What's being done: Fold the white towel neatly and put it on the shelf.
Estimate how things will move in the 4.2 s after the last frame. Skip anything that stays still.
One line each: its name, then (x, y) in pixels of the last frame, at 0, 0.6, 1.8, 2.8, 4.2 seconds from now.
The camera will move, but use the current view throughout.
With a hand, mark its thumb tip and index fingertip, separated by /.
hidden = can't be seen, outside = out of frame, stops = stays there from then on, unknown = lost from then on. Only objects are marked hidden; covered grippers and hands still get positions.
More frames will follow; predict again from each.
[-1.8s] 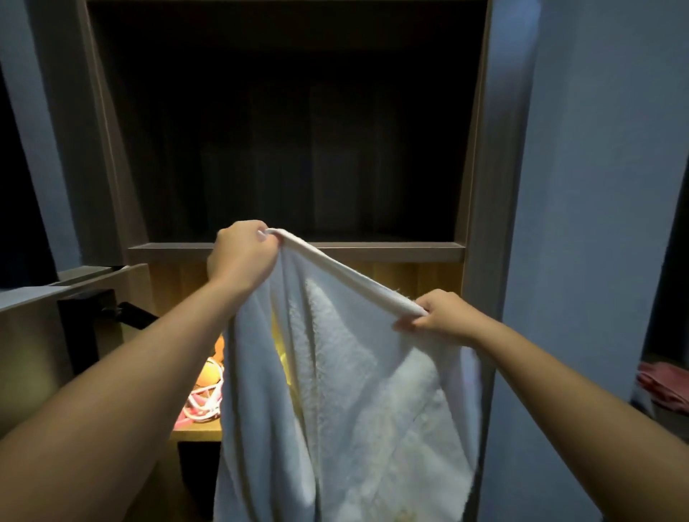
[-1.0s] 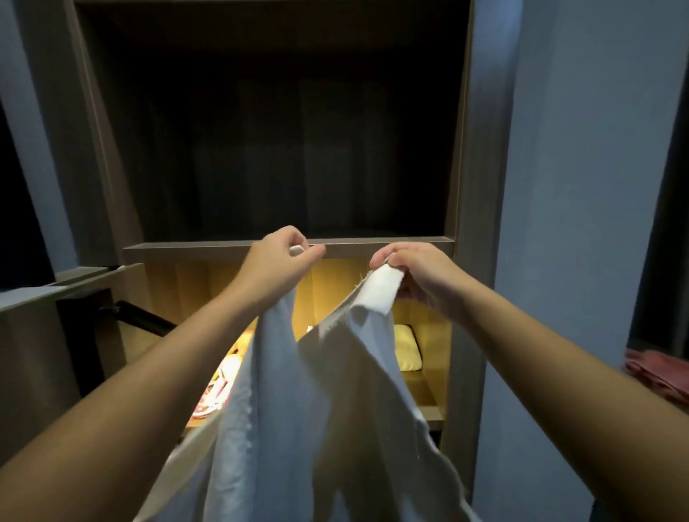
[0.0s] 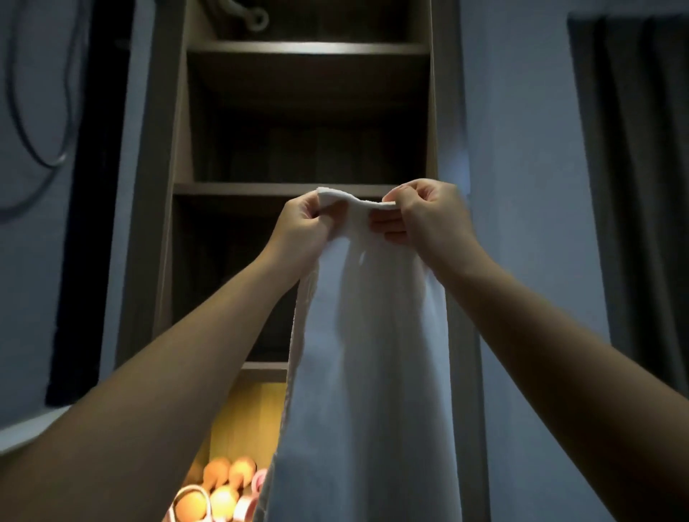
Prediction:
white towel: (366, 371) outside outside outside outside
left hand: (337, 215)/(364, 210) (341, 406)/(352, 414) outside outside outside
right hand: (398, 197)/(381, 206) (359, 408)/(368, 411) outside outside outside

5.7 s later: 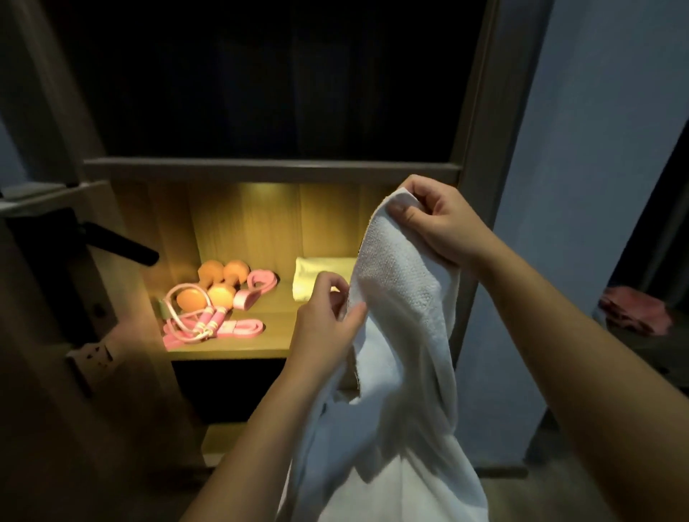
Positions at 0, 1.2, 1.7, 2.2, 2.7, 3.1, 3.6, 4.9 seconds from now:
white towel: (393, 387) (417, 234) (379, 279) (397, 299) (359, 425) outside outside outside
left hand: (365, 303)/(349, 298) (324, 73)/(320, 108) (372, 179)/(354, 183) (303, 177)/(304, 200) (372, 298)/(368, 326) (382, 488)/(383, 519) outside outside
right hand: (387, 203)/(392, 210) outside outside/(502, 21) (531, 79)/(530, 103) (413, 293)/(422, 304) (391, 487)/(386, 499) outside outside

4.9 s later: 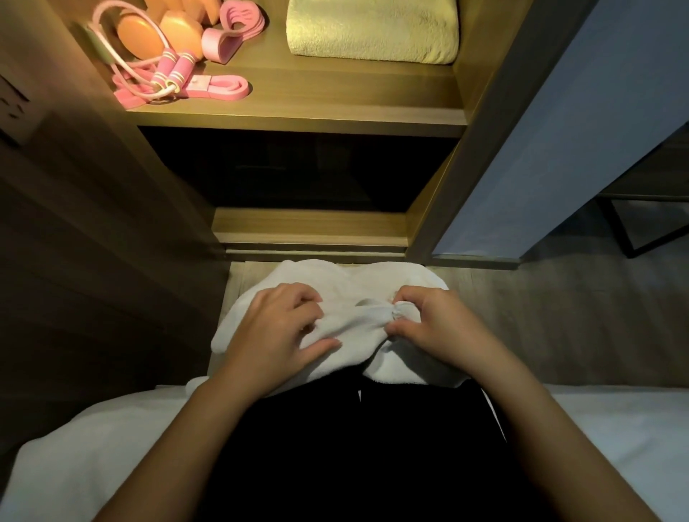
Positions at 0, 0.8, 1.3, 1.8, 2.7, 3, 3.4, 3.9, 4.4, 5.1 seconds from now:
white towel: (350, 321) (342, 320) (334, 322) (339, 322) (337, 321) (329, 321) (322, 319) (335, 321) stops
left hand: (338, 342)/(319, 335) (325, 316)/(318, 291) (296, 251)/(299, 274) (330, 300)/(321, 288) (289, 265)/(297, 277) (247, 286)/(257, 266) (199, 261)/(195, 255) (266, 293)/(286, 302) (275, 298)/(267, 261) (278, 328)/(258, 283)
right hand: (383, 326)/(390, 317) (396, 309)/(405, 308) (396, 306)/(401, 295) (395, 307)/(401, 287) (398, 303)/(408, 276) (398, 302)/(410, 275) (399, 299)/(408, 276) (395, 302)/(405, 281) stops

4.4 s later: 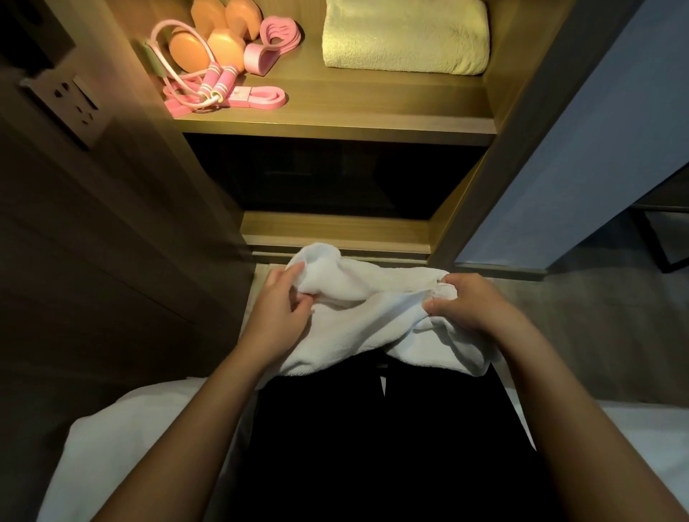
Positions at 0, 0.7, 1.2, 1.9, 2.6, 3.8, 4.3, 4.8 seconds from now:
white towel: (366, 314) (364, 318) (363, 316) (374, 318) (369, 316) (367, 324) (378, 321) (372, 319)
left hand: (306, 295)/(300, 259) (308, 324)/(289, 282) (287, 302)/(278, 275) (372, 289)/(372, 257) (350, 282)/(351, 300) (360, 288)/(361, 296) (361, 286)/(358, 301) (408, 321)/(414, 298)
right hand: (421, 302)/(434, 278) (419, 303)/(432, 280) (419, 302)/(431, 280) (386, 291)/(385, 290) (370, 304)/(354, 291) (355, 297)/(372, 326) (401, 310)/(390, 291) (417, 312)/(408, 306)

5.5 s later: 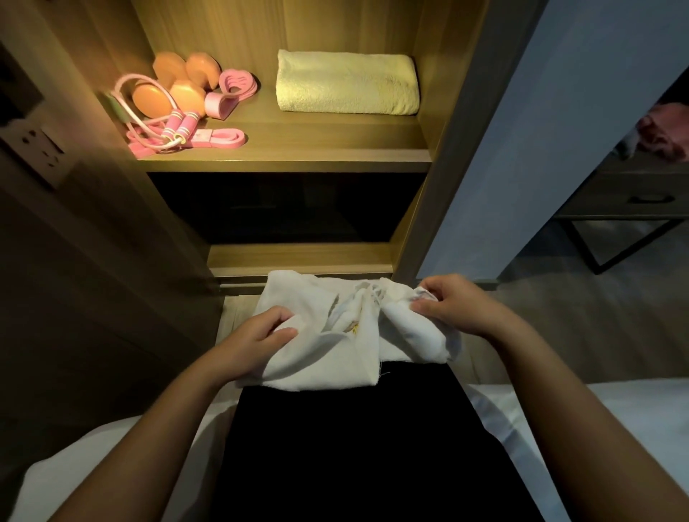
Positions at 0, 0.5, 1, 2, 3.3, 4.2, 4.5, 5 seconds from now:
white towel: (339, 330) (339, 336) (339, 279) (341, 230) (335, 217) (332, 226) (345, 224) (393, 218)
left hand: (296, 328)/(300, 332) (282, 316)/(273, 318) (200, 202)/(198, 200) (210, 0)/(215, 5) (199, 268)/(189, 274) (164, 247)/(168, 253) (155, 258)/(157, 265) (199, 219)/(203, 218)
right hand: (410, 303)/(415, 309) (400, 313)/(403, 315) (462, 195)/(471, 200) (448, 14)/(445, 21) (450, 37)/(448, 47) (486, 59)/(481, 70) (484, 67)/(480, 76) (402, 62)/(392, 80)

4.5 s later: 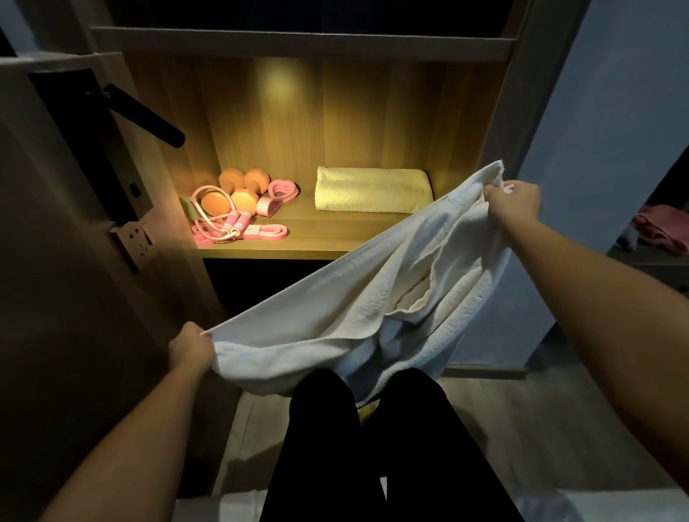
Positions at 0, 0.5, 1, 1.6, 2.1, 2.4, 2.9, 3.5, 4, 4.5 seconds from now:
white towel: (377, 307) (421, 302) (404, 302) (391, 300) (391, 301) (393, 305) (390, 305) (390, 308) (376, 322) (374, 294)
left hand: (204, 334)/(204, 340) (251, 300)/(254, 298) (375, 200)/(372, 189) (379, 208)/(377, 206) (376, 205)/(372, 198) (375, 216)/(377, 209) (379, 218)/(378, 239) (372, 218)/(373, 236) (259, 191)/(266, 213) (408, 198)/(404, 205)
right hand: (488, 185)/(485, 191) (424, 184)/(417, 195) (414, 195)/(411, 207) (392, 206)/(387, 214) (380, 219)/(386, 234) (383, 224)/(379, 242) (388, 222)/(383, 237) (384, 223)/(378, 235) (466, 187)/(462, 201) (405, 185)/(403, 159)

